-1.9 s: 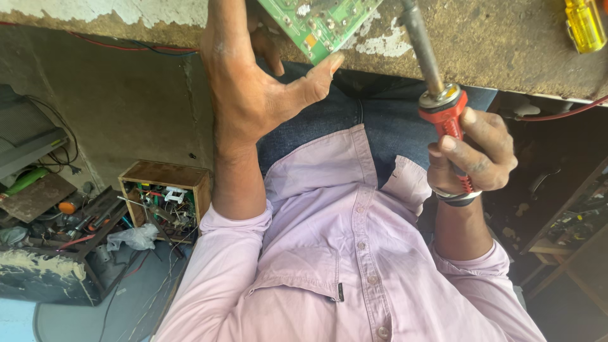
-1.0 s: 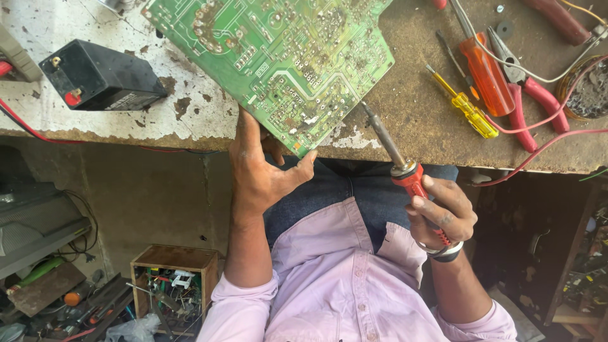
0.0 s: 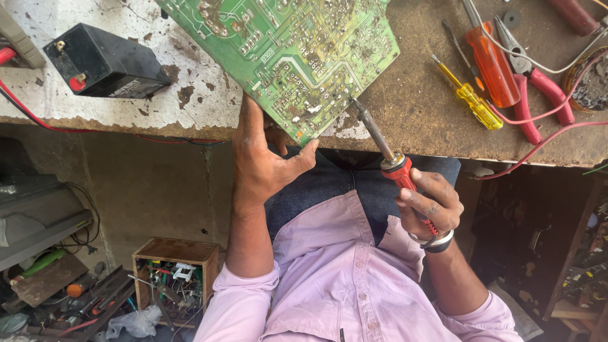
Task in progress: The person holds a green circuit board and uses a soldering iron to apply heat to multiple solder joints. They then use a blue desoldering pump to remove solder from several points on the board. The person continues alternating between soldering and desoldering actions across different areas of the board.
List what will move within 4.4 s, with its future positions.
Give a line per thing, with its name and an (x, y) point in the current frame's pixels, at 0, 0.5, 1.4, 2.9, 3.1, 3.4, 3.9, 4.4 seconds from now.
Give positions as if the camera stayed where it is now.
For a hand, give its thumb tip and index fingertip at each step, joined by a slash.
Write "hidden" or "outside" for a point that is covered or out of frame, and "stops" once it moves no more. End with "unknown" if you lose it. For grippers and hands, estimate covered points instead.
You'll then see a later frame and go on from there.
green circuit board: (287, 51) (288, 55) (292, 18) (264, 1) (261, 1) (269, 31) (303, 96) (302, 101)
red-handled soldering iron: (396, 167) (396, 169) (452, 183) (596, 180) outside outside (424, 168) (401, 164)
right hand: (393, 195)/(401, 191) (392, 198)/(400, 193) (437, 207)/(446, 207) (596, 209)/(606, 197) outside (605, 179)/outside (431, 206)/(444, 179) (399, 197)/(414, 176)

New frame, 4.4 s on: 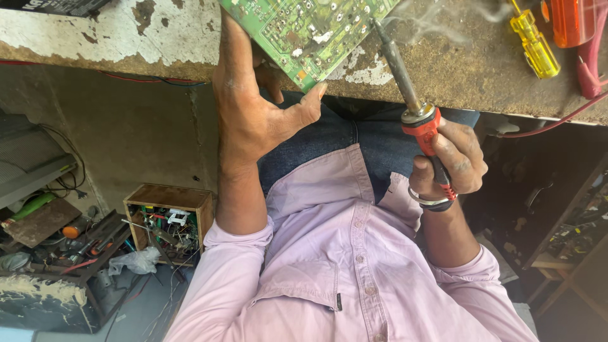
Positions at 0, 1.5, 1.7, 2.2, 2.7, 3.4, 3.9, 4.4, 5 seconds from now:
red-handled soldering iron: (421, 122) (424, 112) (422, 114) (413, 116) (410, 118) (427, 111) (426, 111) (425, 105) (428, 110)
left hand: (324, 86)/outside (327, 88)/(240, 1) (328, 88)/(237, 4) (321, 88)/outside (324, 84)/outside (326, 86)/outside stops
right hand: (414, 161)/(435, 136) (419, 158)/(438, 127) (418, 157)/(436, 129) (403, 150)/(416, 141) (396, 147)/(407, 143) (413, 154)/(429, 141) (414, 154)/(431, 138) (415, 151)/(432, 132) (413, 153)/(430, 138)

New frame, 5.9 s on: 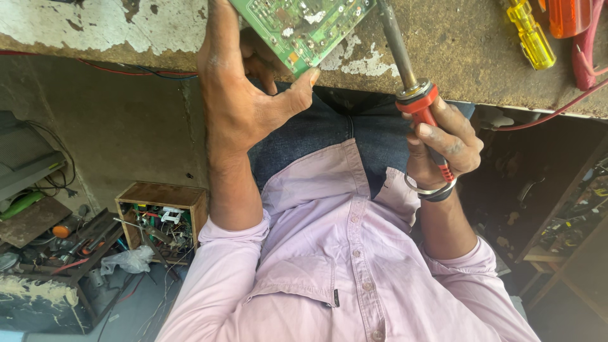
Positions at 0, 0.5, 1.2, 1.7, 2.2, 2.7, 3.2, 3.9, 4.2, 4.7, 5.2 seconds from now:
green circuit board: (302, 26) (306, 29) (309, 30) (310, 31) (308, 31) (309, 32) (307, 34) (308, 35) (311, 35) (305, 33) (305, 30)
red-handled soldering iron: (416, 98) (424, 93) (437, 96) (433, 94) (433, 91) (438, 92) (439, 90) (451, 93) (448, 90) (416, 102) (427, 98)
left hand: (315, 71)/outside (317, 74)/outside stops
right hand: (406, 137)/(418, 127) (422, 140)/(438, 119) (434, 150)/(450, 125) (428, 147)/(445, 120) (433, 145)/(451, 117) (441, 147)/(459, 113) (443, 145)/(460, 109) (462, 146)/(477, 109) (454, 143)/(470, 106) (403, 141)/(419, 130) (423, 147)/(440, 124)

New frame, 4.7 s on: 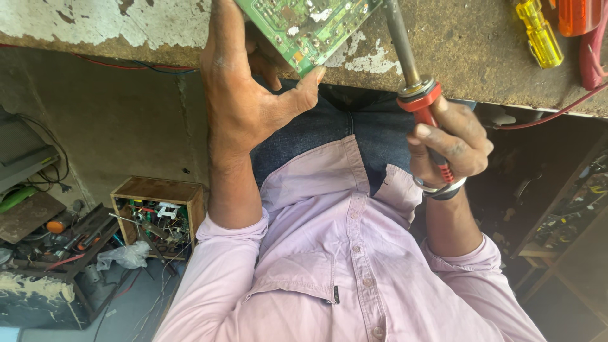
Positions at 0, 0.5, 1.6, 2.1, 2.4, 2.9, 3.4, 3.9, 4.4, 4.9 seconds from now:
red-handled soldering iron: (419, 97) (430, 93) (436, 89) (429, 91) (498, 75) (487, 109) (460, 92) (430, 83) stops
right hand: (406, 137)/(422, 126) (426, 144)/(443, 120) (427, 142)/(444, 120) (420, 140)/(437, 120) (473, 138)/(496, 110) (461, 161)/(481, 134) (445, 146)/(467, 120) (417, 137)/(437, 113) (418, 140)/(439, 114) (427, 136)/(450, 102)

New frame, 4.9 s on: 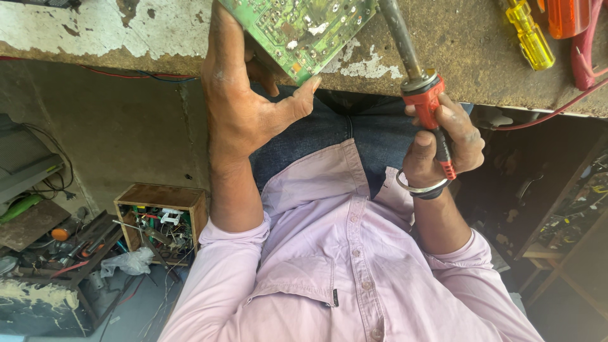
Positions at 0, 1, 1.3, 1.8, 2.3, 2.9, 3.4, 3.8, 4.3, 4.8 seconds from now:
green circuit board: (300, 29) (301, 30) (300, 31) (294, 25) (291, 18) (298, 22) (295, 24) (296, 26) stops
red-handled soldering iron: (423, 88) (429, 84) (424, 93) (473, 125) (444, 89) (448, 86) (443, 89) stops
right hand: (421, 141)/(443, 107) (427, 140)/(449, 104) (429, 147)/(447, 113) (457, 168)/(477, 143) (439, 137)/(455, 111) (443, 137)/(463, 107) (441, 143)/(461, 110) (446, 144)/(464, 110) (447, 141)/(461, 109) (439, 144)/(459, 109)

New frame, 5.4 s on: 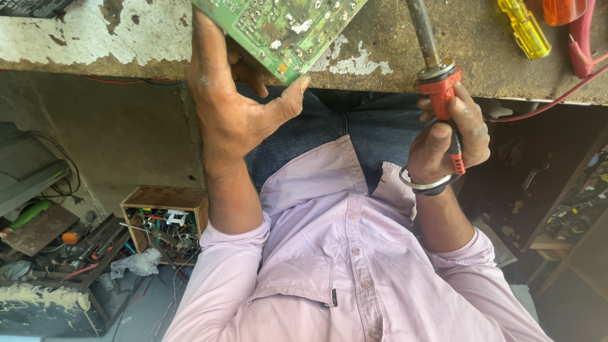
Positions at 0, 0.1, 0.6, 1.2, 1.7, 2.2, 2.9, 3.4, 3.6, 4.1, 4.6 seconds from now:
green circuit board: (279, 29) (278, 29) (277, 29) (278, 30) outside outside (314, 32) (307, 47) (310, 50) stops
red-handled soldering iron: (439, 81) (438, 81) (439, 84) (438, 81) (488, 104) outside (474, 105) (454, 99) (449, 106) (439, 105) (435, 107)
left hand: (309, 81)/outside (308, 80)/outside (307, 80)/outside (309, 80)/outside (292, 81)/(192, 0) (279, 88)/(168, 6) (306, 100)/outside (305, 112)/(244, 13) (307, 116)/(243, 18) (309, 113)/(242, 10) (308, 112)/(242, 12)
right hand: (440, 136)/(458, 101) (437, 138)/(455, 103) (438, 138)/(458, 102) (437, 137)/(455, 101) (508, 144)/(503, 111) outside (480, 163)/(489, 129) (458, 155)/(470, 123) (452, 162)/(464, 128) (442, 159)/(454, 125) (437, 158)/(451, 123)

